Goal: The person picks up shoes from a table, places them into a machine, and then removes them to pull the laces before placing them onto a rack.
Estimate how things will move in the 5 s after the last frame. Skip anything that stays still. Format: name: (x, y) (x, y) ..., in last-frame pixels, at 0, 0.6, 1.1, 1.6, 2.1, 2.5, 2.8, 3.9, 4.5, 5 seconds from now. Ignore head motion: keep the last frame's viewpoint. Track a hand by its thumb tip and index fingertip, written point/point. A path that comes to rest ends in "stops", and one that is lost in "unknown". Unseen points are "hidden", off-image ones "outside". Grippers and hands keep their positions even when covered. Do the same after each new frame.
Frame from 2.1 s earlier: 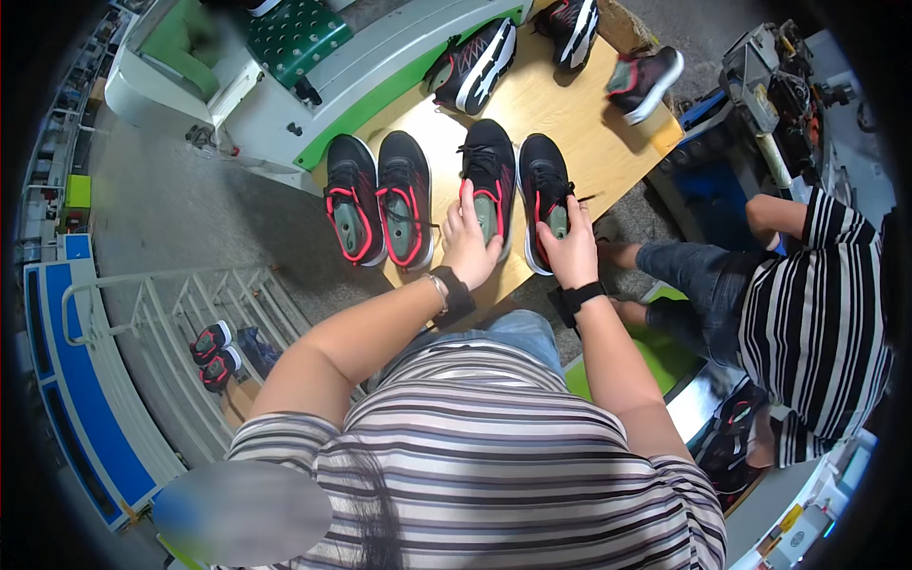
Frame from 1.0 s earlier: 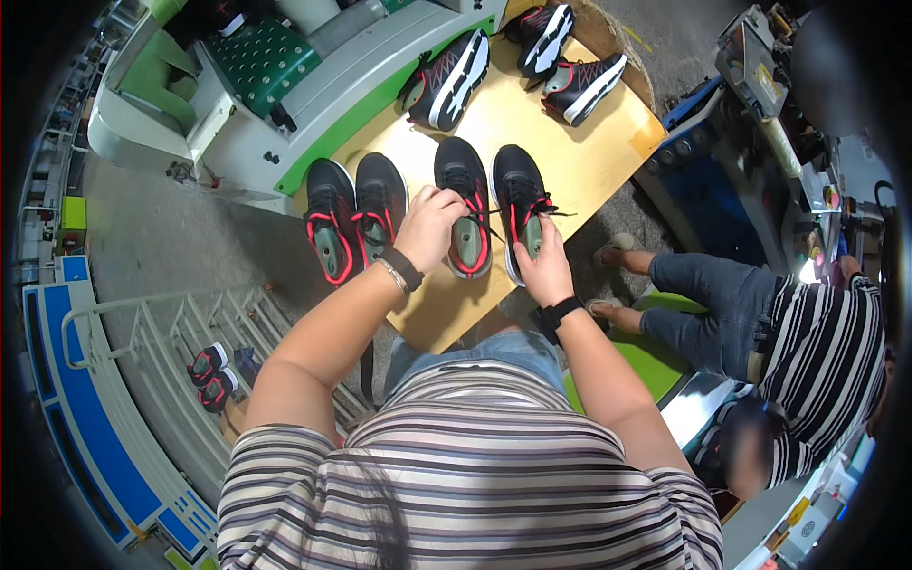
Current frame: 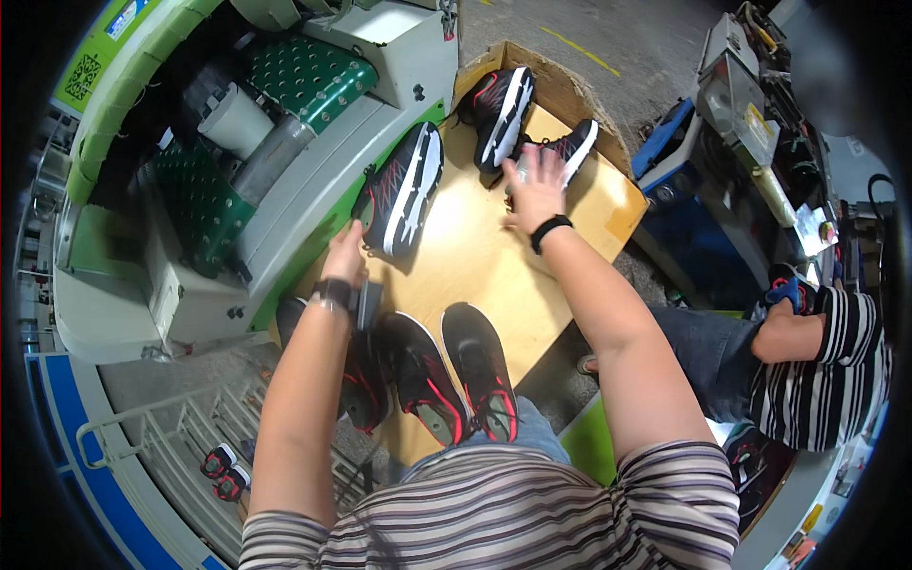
black and red sneaker: (399, 190) (443, 213) (389, 261) (381, 264) (383, 265) (380, 274) (379, 270) (385, 275) (382, 275) (317, 290)
black and red sneaker: (560, 157) (554, 313) (539, 333) (535, 337) (534, 344) (532, 344) (530, 343) (532, 345) (536, 336) (437, 207)
left hand: (359, 222)/(355, 236) (445, 233)/(427, 210) (342, 265)/(334, 252) (346, 241)/(348, 229) (354, 250)/(346, 252) (361, 262)/(372, 243) (367, 227)/(361, 214) (380, 251)/(364, 219) (379, 261)/(367, 234) (289, 298)/(295, 262)
right hand: (505, 220)/(510, 163) (537, 372)/(576, 328) (598, 339)/(591, 334) (550, 296)/(533, 281) (543, 347)/(550, 342) (548, 355)/(551, 342) (542, 361)/(549, 336) (541, 383)/(557, 357) (529, 377)/(569, 344) (521, 239)/(540, 185)

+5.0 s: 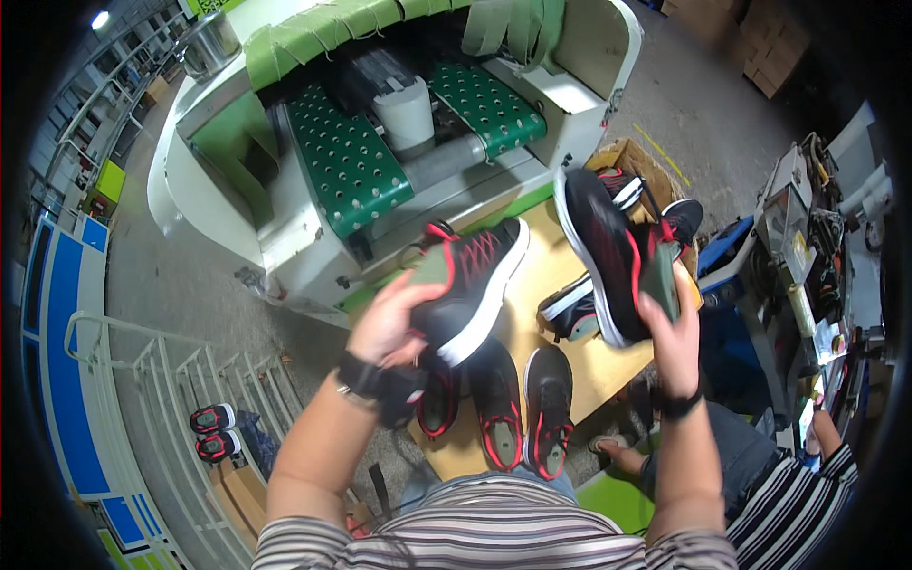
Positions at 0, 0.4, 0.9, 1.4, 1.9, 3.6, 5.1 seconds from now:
black and red sneaker: (549, 409) (549, 409) (549, 409) (549, 409) (549, 409) (372, 164) (359, 110)
black and red sneaker: (467, 289) (296, 125) (355, 103) (355, 103) (355, 103) hidden hidden
black and red sneaker: (616, 256) (420, 51) (495, 65) hidden hidden hidden hidden
black and red sneaker: (573, 308) (573, 308) (573, 308) (605, 274) (526, 268) (493, 278) (493, 278)
black and red sneaker: (680, 225) (680, 225) (680, 246) (641, 396) (605, 386) (555, 418) (465, 115)
left hand: (438, 287)/(445, 258) (306, 112)/(278, 105) (506, 308)/(504, 269) (559, 319)/(595, 265) (504, 305)/(491, 264) (367, 150)/(312, 121) (355, 426)/(335, 402)
right hand: (645, 300)/(662, 265) (415, 102)/(409, 72) (663, 253)/(699, 261) (633, 424)/(654, 409) (586, 411)/(616, 382) (551, 418)/(564, 404) (528, 135)/(541, 84)

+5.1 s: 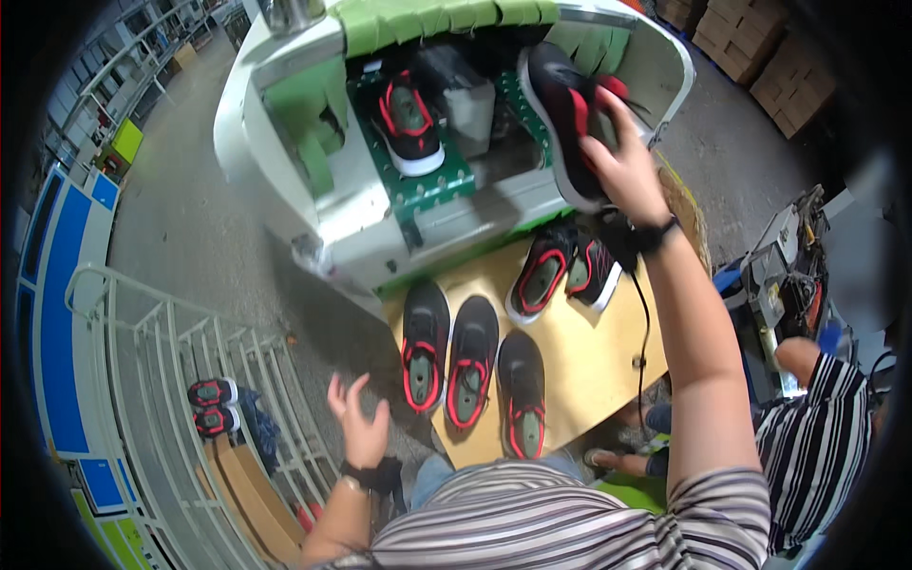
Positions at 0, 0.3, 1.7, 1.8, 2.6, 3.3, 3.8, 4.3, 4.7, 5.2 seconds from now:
black and red sneaker: (542, 272) (542, 272) (542, 272) (542, 272) (542, 272) (550, 268) (560, 270) (555, 269) stops
black and red sneaker: (570, 124) (481, 85) (593, 97) (593, 97) hidden hidden hidden hidden hidden hidden
black and red sneaker: (596, 266) (596, 266) (596, 266) (596, 266) (612, 349) (600, 387) (606, 386) (603, 383) stops
black and red sneaker: hidden hidden (667, 302) (651, 329) (642, 366) stops
left hand: (382, 406)/(366, 379) (361, 451)/(341, 428) (510, 361)/(514, 339) (585, 298)/(566, 280) (611, 392)/(594, 333) (548, 232)/(547, 218) (554, 240)/(549, 227) (552, 252)/(554, 245) (545, 266)/(542, 244) (538, 281)/(530, 220)
right hand: (598, 150)/(615, 107) (460, 111)/(489, 77) (648, 317)/(683, 308) (640, 359)/(674, 341) (626, 400)/(658, 380) (619, 385)/(614, 378) (606, 411)/(612, 402) (604, 398)/(609, 393) (583, 402)/(606, 378) (582, 407)/(610, 378)

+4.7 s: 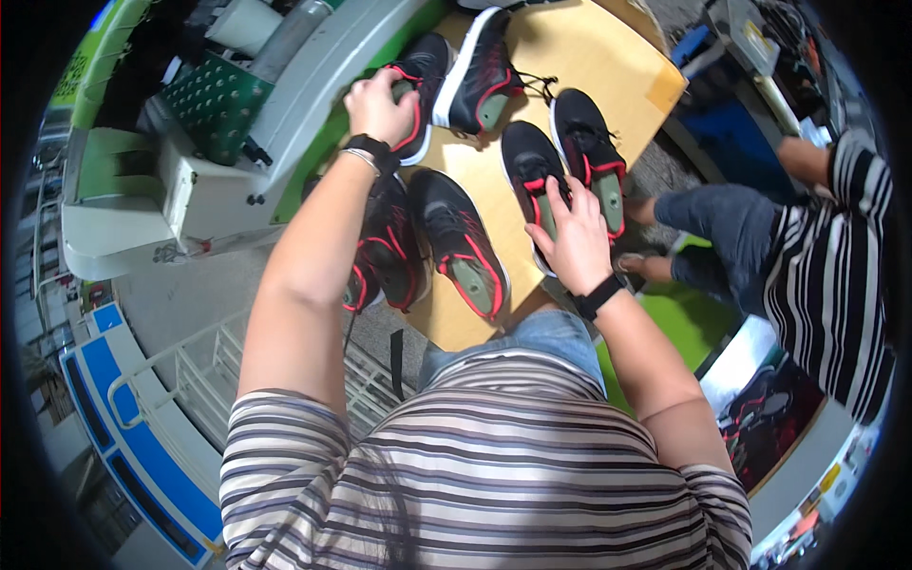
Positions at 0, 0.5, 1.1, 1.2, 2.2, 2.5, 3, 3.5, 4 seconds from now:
black and red sneaker: (413, 97) (409, 102) (165, 106) (191, 69) (191, 54) (191, 54) (191, 54) (191, 54) hidden
black and red sneaker: (537, 192) (533, 192) outside outside outside outside hidden hidden hidden
black and red sneaker: (477, 73) (477, 73) (477, 73) (477, 73) (488, 95) (522, 156) (511, 160) (512, 160) (506, 155)
left hand: (415, 97)/(400, 79) (417, 118)/(370, 66) (193, 100)/(141, 121) (224, 57)/(174, 64) (494, 103)/(478, 127) (468, 149)/(431, 131) (485, 167)/(475, 145) (526, 153)/(523, 133) (563, 171)/(502, 125)
right hand: (537, 226)/(552, 185) (540, 231)/(556, 183) outside outside (582, 195)/(619, 158) (587, 190)/(622, 156) (622, 135)/(620, 113) (618, 181)/(621, 173) (586, 197)/(610, 163)

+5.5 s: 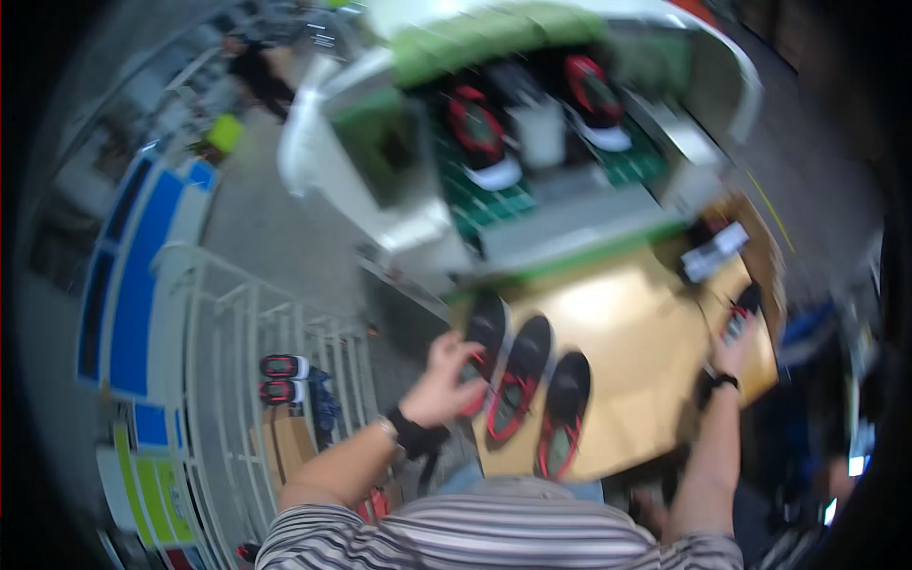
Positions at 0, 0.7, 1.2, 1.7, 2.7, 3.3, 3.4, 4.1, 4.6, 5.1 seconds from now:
black and red sneaker: (741, 313) (623, 432) (621, 436) (621, 429) (625, 420) (622, 428) stops
black and red sneaker: hidden (680, 336) (680, 336) (680, 336) (680, 336) (680, 336) (680, 336) (677, 323) (603, 287) (603, 292)
left hand: (481, 386)/(478, 348) (612, 426)/(627, 393) (602, 478)/(596, 489) (609, 442)/(592, 438) (628, 420)/(621, 422) (554, 370)/(560, 345) (549, 405)/(544, 365) (624, 321)/(688, 309) (588, 298)/(577, 253) (590, 262)/(600, 257)
right hand: (720, 330)/(746, 309) (613, 447)/(624, 442) (635, 467)/(613, 480) (612, 478)/(612, 472) (627, 422)/(635, 420) (644, 452)/(681, 432) (608, 445)/(660, 419) (581, 469)/(621, 448) (588, 469)/(628, 447) (588, 471)/(629, 448)

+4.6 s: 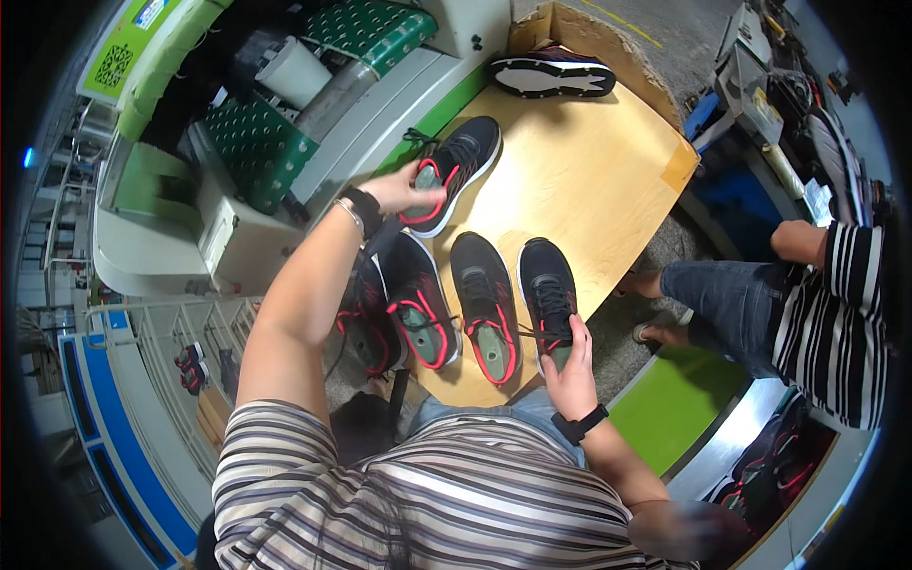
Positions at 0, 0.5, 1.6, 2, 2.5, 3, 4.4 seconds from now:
black and red sneaker: (553, 74) (553, 74) (553, 74) (553, 74) (553, 74) (521, 87) (522, 259)
black and red sneaker: (550, 304) (550, 305) (569, 268) (340, 5) (341, 16) (341, 16) hidden
black and red sneaker: (452, 174) (451, 178) (444, 177) (237, 126) (229, 118) stops
black and red sneaker: (834, 164) (834, 164) (834, 164) (834, 164) (603, 130) (609, 176) (586, 242)
left hand: (443, 193)/(418, 158) (424, 158)/(433, 147) (435, 194)/(413, 150) (233, 140)/(212, 123) (495, 127)/(480, 76) (496, 109)/(482, 77) (500, 266)/(487, 242)
right hand: (549, 359)/(576, 316) (551, 360)/(578, 317) (580, 302)/(620, 247) (366, 24)/outside (560, 168)/(612, 129) (595, 227)/(628, 188) (600, 267)/(605, 260)

